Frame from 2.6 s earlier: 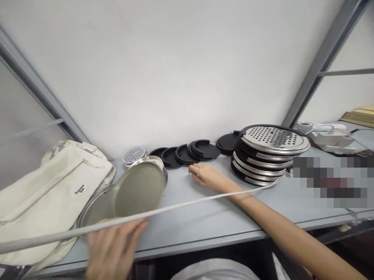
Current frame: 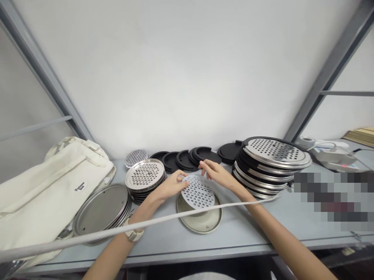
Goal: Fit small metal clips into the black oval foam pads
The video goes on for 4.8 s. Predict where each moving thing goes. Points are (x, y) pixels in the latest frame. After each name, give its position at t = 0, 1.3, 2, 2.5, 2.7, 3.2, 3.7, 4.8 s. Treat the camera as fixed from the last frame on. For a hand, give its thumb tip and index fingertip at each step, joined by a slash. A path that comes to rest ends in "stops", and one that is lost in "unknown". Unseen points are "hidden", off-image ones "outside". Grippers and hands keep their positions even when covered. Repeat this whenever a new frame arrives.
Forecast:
round metal tin base: (200, 212) (200, 212) (200, 210) (200, 211) (200, 211) (200, 210) (201, 201) (201, 195)
thin perforated metal insert disc: (198, 192) (199, 201) (199, 208) (200, 209) (200, 210) (199, 209) (200, 201) (200, 195)
left hand: (193, 182)/(188, 178) (187, 182)/(187, 187) (187, 183)/(186, 188) (189, 188)/(187, 190) (189, 188)/(187, 190) (187, 188)/(187, 190) (186, 187)/(186, 186) (185, 179)/(186, 180)
right hand: (202, 160)/(201, 167) (197, 184)/(198, 183) (197, 186)/(203, 189) (200, 189)/(203, 189) (198, 190)/(202, 190) (195, 185)/(196, 188) (201, 185)/(200, 186) (198, 174)/(197, 177)

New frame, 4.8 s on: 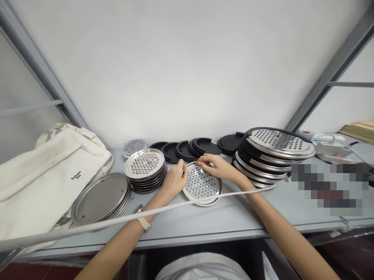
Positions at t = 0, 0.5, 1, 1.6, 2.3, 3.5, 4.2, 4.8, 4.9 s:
round metal tin base: (202, 184) (203, 183) (203, 183) (202, 182) (202, 182) (202, 185) (202, 185) (207, 189) (209, 190)
thin perforated metal insert disc: (202, 184) (203, 183) (203, 183) (202, 182) (202, 182) (202, 185) (202, 185) (207, 188) (209, 189)
left hand: (185, 168)/(186, 170) (185, 168)/(186, 169) (185, 169)/(186, 169) (184, 168)/(186, 169) (184, 168)/(186, 170) (184, 173)/(184, 176) (192, 176)/(184, 174) (191, 174)/(187, 177) (190, 175)/(188, 178)
right hand: (199, 164)/(197, 166) (200, 164)/(196, 167) (200, 166)/(196, 170) (198, 169)/(196, 169) (198, 168)/(196, 160) (203, 165)/(202, 163) (199, 170)/(201, 166) (206, 156)/(206, 157) (206, 156)/(205, 154)

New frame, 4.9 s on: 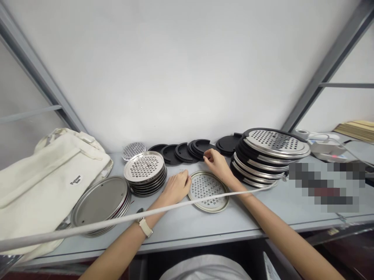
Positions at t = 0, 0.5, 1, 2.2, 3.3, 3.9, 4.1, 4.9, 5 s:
round metal tin base: (209, 191) (210, 193) (195, 193) (195, 193) (195, 193) hidden hidden hidden hidden
shiny perforated metal lid: (144, 167) (144, 167) (144, 166) (167, 163) (195, 185) (195, 188) stops
left hand: (190, 177)/(188, 180) (190, 178)/(189, 182) (165, 172)/(162, 170) (150, 173)/(150, 171) (177, 181)/(178, 175) (183, 188)/(179, 175) (183, 187)/(180, 176) stops
right hand: (205, 157)/(204, 155) (203, 156)/(201, 150) (205, 156)/(206, 151) (198, 170)/(203, 173) (196, 167)/(204, 171) (197, 170)/(203, 173) stops

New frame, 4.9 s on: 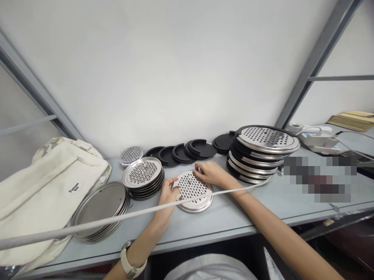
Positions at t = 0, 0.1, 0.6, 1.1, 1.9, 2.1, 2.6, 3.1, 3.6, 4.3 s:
shiny perforated metal lid: (193, 191) (193, 191) (193, 190) (209, 188) (209, 188) (209, 188) (211, 188) (210, 188) (211, 186) (209, 191)
black round foam holder: (202, 148) (202, 148) (202, 148) (202, 148) (192, 146) (192, 156) (185, 164) (179, 173) (181, 174) (192, 185)
left hand: (179, 188)/(177, 180) (179, 189)/(178, 180) (181, 194)/(177, 179) (188, 193)/(184, 184) (176, 151)/(181, 159) (183, 158)/(180, 164) (183, 162)/(176, 172) (177, 164)/(172, 170) (174, 165)/(171, 173) (183, 189)/(181, 193)
right hand: (194, 171)/(199, 173) (194, 171)/(198, 172) (193, 171)/(197, 165) (200, 158)/(202, 152) (193, 163)/(192, 161) (194, 174)/(191, 170) (208, 174)/(212, 169) (206, 176)/(212, 170) (209, 169)/(213, 165) (207, 171)/(211, 168)

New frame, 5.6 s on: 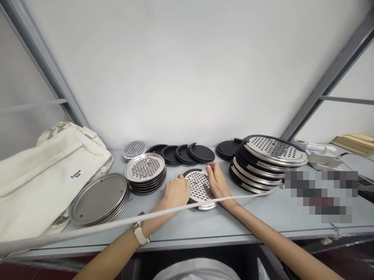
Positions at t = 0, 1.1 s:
left hand: (185, 182)/(182, 183) (177, 182)/(179, 178)
right hand: (209, 167)/(207, 167) (294, 186)/(293, 186)

